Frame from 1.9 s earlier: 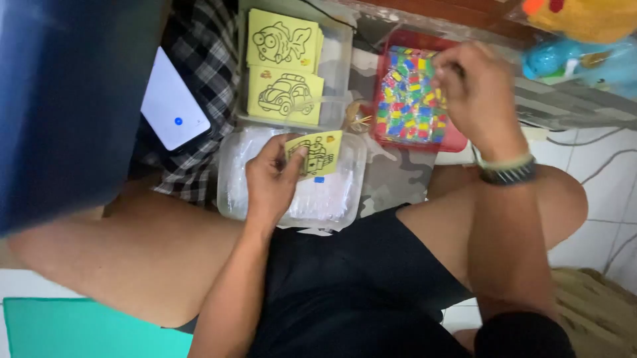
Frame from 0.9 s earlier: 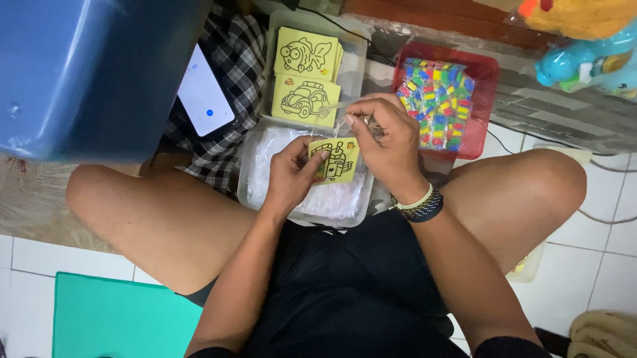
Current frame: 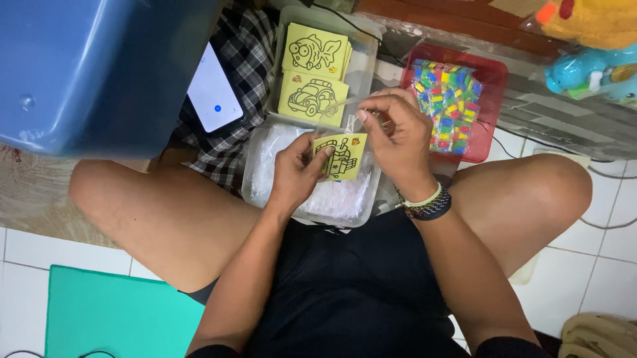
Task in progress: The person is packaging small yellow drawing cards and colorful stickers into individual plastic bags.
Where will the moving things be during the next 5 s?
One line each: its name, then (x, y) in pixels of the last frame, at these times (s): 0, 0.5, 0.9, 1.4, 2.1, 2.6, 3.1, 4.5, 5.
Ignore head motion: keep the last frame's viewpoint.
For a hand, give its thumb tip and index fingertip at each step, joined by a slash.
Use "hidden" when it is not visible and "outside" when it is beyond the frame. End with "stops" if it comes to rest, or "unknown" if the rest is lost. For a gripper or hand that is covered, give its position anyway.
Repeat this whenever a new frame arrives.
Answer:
right hand: (362, 111)/(360, 107) (356, 112)/(355, 108) (350, 116)/(351, 113) (349, 120)/(346, 117) (356, 115)/(355, 112) (348, 120)/(347, 118) (348, 124)/(346, 121) (347, 124)/(351, 123) (354, 118)/(357, 117)

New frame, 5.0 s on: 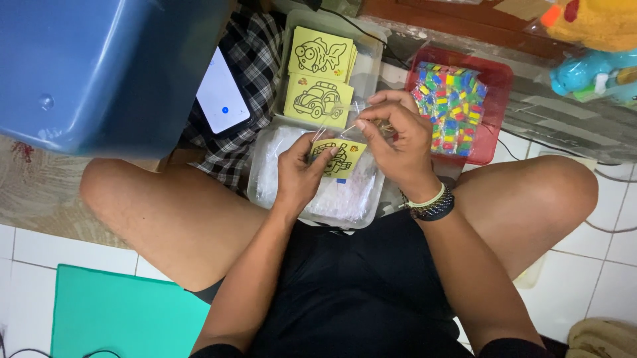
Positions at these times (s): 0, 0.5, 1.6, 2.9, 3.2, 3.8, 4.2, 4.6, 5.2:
left hand: (334, 150)/(331, 137) (334, 151)/(330, 138) (335, 153)/(333, 141) (336, 152)/(334, 143) (334, 149)/(330, 136) (328, 144)/(316, 116) (318, 135)/(319, 123) (322, 137)/(319, 124) (331, 146)/(332, 131)
right hand: (357, 119)/(360, 118) (354, 123)/(356, 123) (346, 128)/(352, 127) (347, 132)/(350, 132) (364, 117)/(366, 118) (345, 151)/(347, 150) (346, 153)/(347, 153) (358, 135)/(353, 132) (349, 123)/(358, 125)

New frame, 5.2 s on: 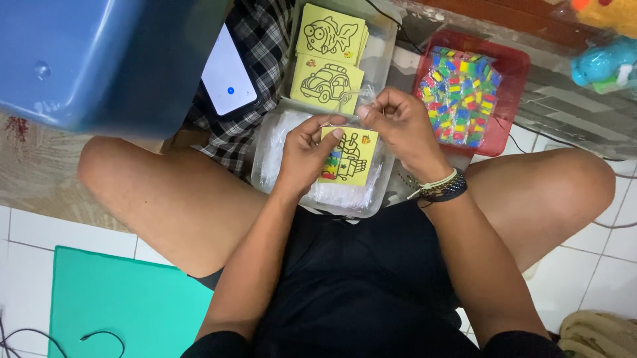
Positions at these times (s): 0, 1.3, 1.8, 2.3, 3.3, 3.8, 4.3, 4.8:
left hand: (340, 134)/(341, 119) (337, 126)/(345, 134) (336, 129)/(340, 135) (349, 144)/(347, 119) (343, 142)/(341, 130) (347, 146)/(345, 129) (342, 137)/(338, 117) (337, 133)/(333, 112)
right hand: (360, 111)/(368, 114) (369, 136)/(367, 129) (380, 107)/(380, 108) (368, 127)/(370, 125) (376, 108)/(373, 97) (358, 122)/(366, 114) (356, 130)/(356, 121) (353, 125)/(349, 132)

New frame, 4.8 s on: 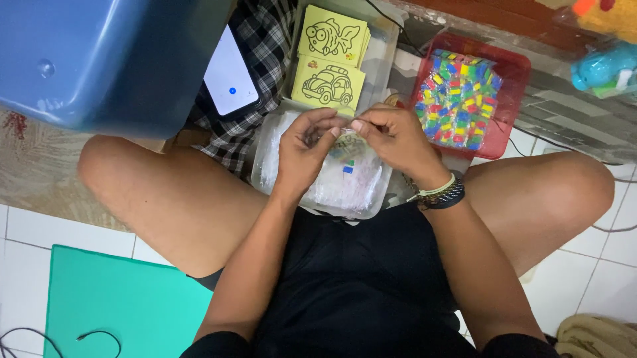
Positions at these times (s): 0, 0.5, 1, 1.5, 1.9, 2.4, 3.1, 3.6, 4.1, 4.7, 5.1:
yellow vehicle card in clear bag with colorful strip: (347, 147) (353, 148) (342, 144) (346, 136) (347, 132) (385, 109) (560, 238) (473, 237) hidden hidden hidden
strip of colorful stickers: (348, 165) (348, 165) (348, 165) (348, 165) (348, 165) (348, 165) (348, 165) (348, 165) (335, 145) (345, 148) (350, 160)
left hand: (340, 131)/(335, 111) (339, 132)/(320, 86) (330, 128)/(327, 100) (326, 127)/(326, 118) (320, 123)/(320, 117) (311, 107)/(310, 118) (316, 167)/(330, 150) (313, 165)/(325, 149) (325, 157)/(322, 140) (339, 155)/(339, 150) (349, 159)/(350, 153)
right hand: (356, 124)/(352, 131) (370, 105)/(363, 121) (356, 125)/(348, 105) (357, 115)/(360, 114) (356, 117)/(363, 118) (398, 95)/(395, 87) (575, 253)/(566, 257) (483, 238)/(485, 239) (478, 234)/(475, 235) (626, 206)/(613, 194) (348, 151)/(352, 142)

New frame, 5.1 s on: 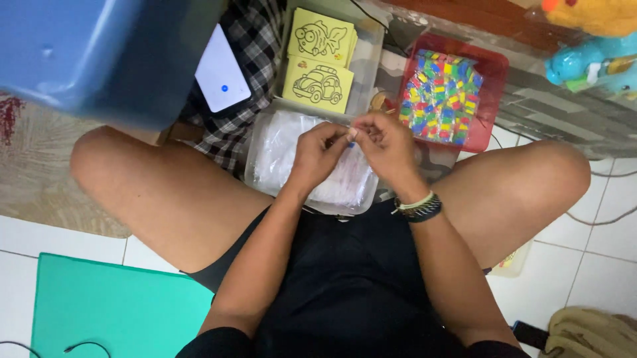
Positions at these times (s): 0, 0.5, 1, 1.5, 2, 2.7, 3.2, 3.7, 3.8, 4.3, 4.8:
small clear plastic bag: hidden hidden (341, 140) (351, 131) (352, 120) (329, 109) (323, 97) (351, 120) (353, 118) (348, 112) (357, 126)
strip of colorful stickers: (351, 139) (372, 147) (372, 150) stops
left hand: (351, 140)/(352, 134) (327, 140)/(335, 126) (333, 136)/(337, 132) (324, 138)/(326, 136) (339, 120)/(344, 115) (304, 96)/(308, 89) (290, 91)/(293, 87) (344, 115)/(333, 91) (345, 122)/(333, 92) (340, 123)/(338, 111) (349, 137)/(345, 119)
right hand: (350, 131)/(353, 122) (369, 137)/(367, 133) (350, 148)/(352, 135) (380, 115)/(378, 117) (353, 137)/(367, 102) (360, 132)/(356, 135) (357, 143)/(355, 142) (361, 130)/(360, 136) (364, 130)/(364, 137) (365, 129)/(378, 113) (352, 138)/(355, 130)

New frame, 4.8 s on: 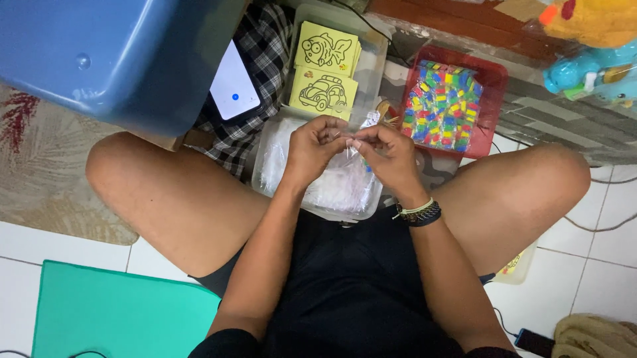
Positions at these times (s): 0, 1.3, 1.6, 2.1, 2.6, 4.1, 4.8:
yellow card with car drawing: (323, 93) (323, 93) (316, 95) (315, 96) (315, 97) (366, 109) (345, 110)
small clear plastic bag: (356, 132) (306, 93) (300, 92) (304, 96) (303, 94) (342, 71) (310, 73)
left hand: (349, 143)/(344, 126) (302, 111)/(300, 96) (300, 108)/(297, 94) (301, 113)/(298, 99) (302, 113)/(299, 100) (331, 108)/(341, 92) (324, 95)/(316, 109)
right hand: (352, 144)/(355, 136) (333, 77)/(335, 73) (338, 87)/(327, 74) (340, 86)/(327, 77) (336, 89)/(325, 71) (410, 67)/(414, 75) (353, 109)/(350, 42)

